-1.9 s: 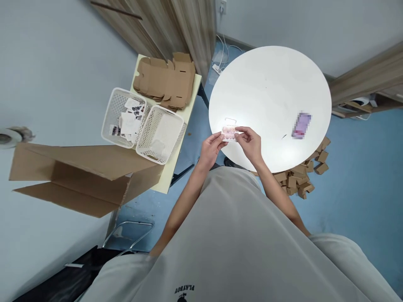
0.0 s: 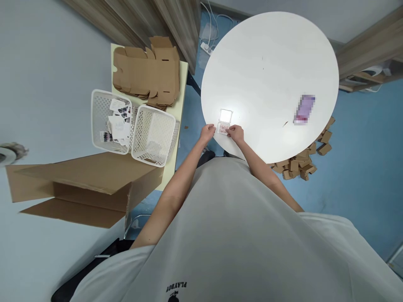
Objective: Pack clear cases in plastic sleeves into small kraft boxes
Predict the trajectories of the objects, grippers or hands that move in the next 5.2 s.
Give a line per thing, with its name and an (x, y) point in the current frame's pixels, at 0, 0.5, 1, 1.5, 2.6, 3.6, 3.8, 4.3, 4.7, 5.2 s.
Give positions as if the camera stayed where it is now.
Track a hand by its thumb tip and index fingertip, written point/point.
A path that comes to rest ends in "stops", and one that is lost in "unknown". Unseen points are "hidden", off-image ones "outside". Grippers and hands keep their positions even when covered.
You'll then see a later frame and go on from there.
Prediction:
small pink patterned card: (224, 129) (224, 133) (224, 130) (225, 127) (223, 103) stops
clear hinged plastic case: (224, 123) (225, 124) (222, 129) (221, 129) (218, 107) (221, 102) stops
white translucent plastic sleeve: hidden hidden hidden hidden hidden (117, 177) (98, 182) outside (185, 125) (254, 108)
left hand: (218, 128)/(216, 125) (223, 130)/(220, 121) (217, 125)/(217, 122) (222, 132)/(219, 128) (150, 190)/(152, 179) (117, 208)/(115, 198) (109, 216)/(109, 202) (18, 260)/outside (180, 174)/(175, 161) (242, 130)/(237, 130)
right hand: (227, 130)/(229, 130) (230, 128)/(230, 124) (228, 130)/(229, 126) (225, 133)/(228, 135) (216, 109)/(219, 110) (100, 179)/(94, 179) (82, 179)/(80, 181) outside (212, 107)/(221, 91) (274, 84)/(274, 84)

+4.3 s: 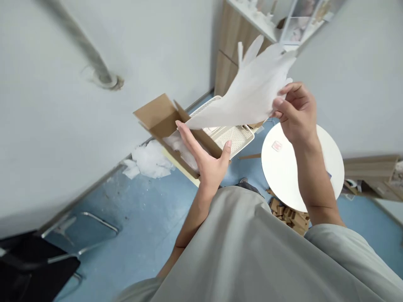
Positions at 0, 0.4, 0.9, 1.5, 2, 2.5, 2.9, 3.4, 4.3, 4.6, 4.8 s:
small pink patterned card: (276, 146) (276, 146) (276, 146) (276, 146) (277, 147) (281, 169) (280, 172) (283, 171) hidden hidden hidden
clear hinged plastic case: (276, 146) (276, 146) (276, 146) (276, 146) (278, 147) (281, 169) (280, 172) (284, 171) (278, 173) (280, 174) hidden
white translucent plastic sleeve: (249, 92) (322, 135) (301, 159) (286, 165) (284, 166) (286, 167) (286, 168) (290, 163) (282, 159) stops
left hand: (234, 142)/(185, 120) (303, 158)/(300, 150) (294, 167)/(289, 165) (274, 166)/(273, 165) (275, 150)/(275, 144) (274, 171)/(280, 166) (275, 175)/(278, 169) (280, 172)/(280, 168) (272, 167)/(269, 166) (277, 169)/(275, 172) (272, 169)/(273, 172)
right hand: (275, 100)/(277, 98) (360, 133)/(352, 131) (316, 152)/(315, 152) (302, 155)/(302, 155) (290, 177)/(292, 178) (291, 182)/(290, 185) (291, 182)/(290, 185) (289, 176)/(287, 178) (281, 171)/(280, 174) (284, 172)/(280, 175) (279, 181)/(282, 171)

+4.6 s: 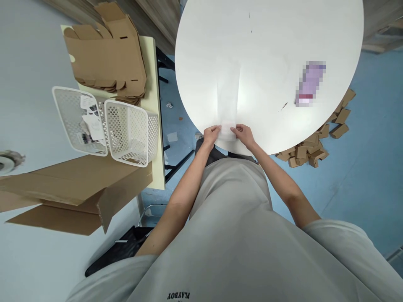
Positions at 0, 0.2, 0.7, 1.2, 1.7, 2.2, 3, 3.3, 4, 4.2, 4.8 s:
white translucent plastic sleeve: (228, 102) (227, 105) (228, 101) (226, 97) (226, 96) (228, 110) (228, 106) (231, 118) (229, 113) (227, 112) (202, 76)
left hand: (222, 124)/(222, 129) (219, 127)/(219, 131) (218, 128)/(226, 122) (222, 125)/(220, 125) (222, 118)/(223, 105) (226, 134)/(228, 125) (228, 121)/(233, 110) (226, 135)/(233, 125) (226, 114)/(219, 104) (224, 121)/(219, 120) (198, 87)/(196, 80)
right hand: (229, 126)/(233, 128) (226, 143)/(229, 124) (237, 136)/(227, 129) (229, 117)/(233, 121) (229, 111)/(226, 112) (230, 134)/(230, 124) (232, 121)/(228, 111) (232, 135)/(230, 126) (235, 107)/(234, 108) (235, 112)/(233, 106) (206, 74)/(209, 71)

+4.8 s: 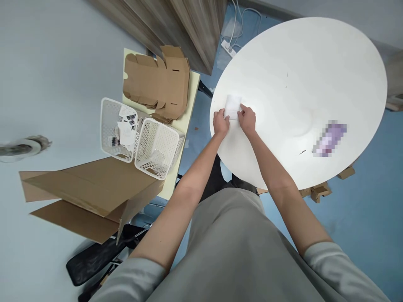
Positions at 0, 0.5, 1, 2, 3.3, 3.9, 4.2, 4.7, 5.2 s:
small kraft mailer box: (157, 82) (157, 82) (156, 83) outside (264, 135) (266, 134) (262, 136) (260, 137) (260, 139)
left hand: (228, 118)/(227, 112) (205, 99)/(200, 91) (188, 108)/(185, 104) (130, 91)/(140, 78) unknown
right hand: (238, 110)/(240, 106) (231, 110)/(235, 108) (215, 131)/(218, 131) (224, 121)/(221, 121) (256, 154)/(273, 134) (257, 155)/(273, 133) (257, 155)/(269, 137) (274, 156)/(273, 154) (270, 151)/(268, 152)

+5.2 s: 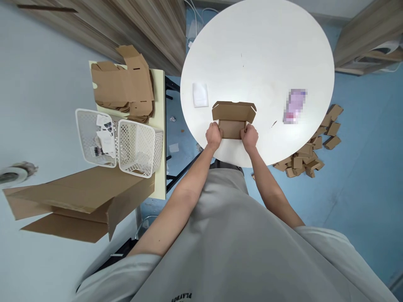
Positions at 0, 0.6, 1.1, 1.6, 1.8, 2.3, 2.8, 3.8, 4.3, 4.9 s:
white translucent plastic sleeve: (200, 94) (203, 95) (201, 132) (232, 129) (231, 127) (228, 134) (228, 134) (228, 134) hidden hidden
small kraft mailer box: (233, 121) (233, 120) (234, 120) (234, 118) (233, 118) (233, 120) (230, 129) (226, 139) (225, 143) (221, 141)
left hand: (219, 130)/(220, 128) (206, 98)/(193, 92) (198, 133)/(195, 124) (228, 129)/(225, 125) (227, 129)/(226, 123) (216, 118)/(210, 108) (217, 126)/(216, 118) (210, 137)/(216, 130) unknown
right hand: (245, 130)/(244, 132) (257, 143)/(256, 149) (222, 140)/(227, 134) (237, 128)/(237, 129) (238, 128)/(235, 125) (250, 121)/(254, 123) (243, 135)/(243, 125) (238, 145)/(238, 137) (228, 157)/(235, 144) (233, 143)/(231, 152)

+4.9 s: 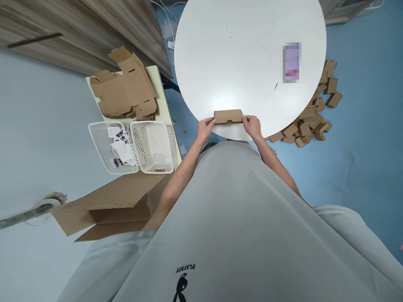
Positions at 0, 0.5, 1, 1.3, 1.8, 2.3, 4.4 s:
small kraft mailer box: (228, 117) (227, 112) (230, 116) (227, 113) (283, 102) (355, 95) hidden
left hand: (216, 119)/(216, 117) (215, 119)/(217, 114) (216, 117)/(216, 115) (217, 115)/(214, 113) (273, 99)/(268, 101) (309, 110)/(310, 107) (144, 160)/(150, 161)
right hand: (240, 113)/(241, 124) (239, 112)/(240, 120) (242, 114)/(243, 117) (239, 111)/(241, 116) (301, 105)/(294, 111) (321, 121)/(312, 126) (159, 164)/(156, 156)

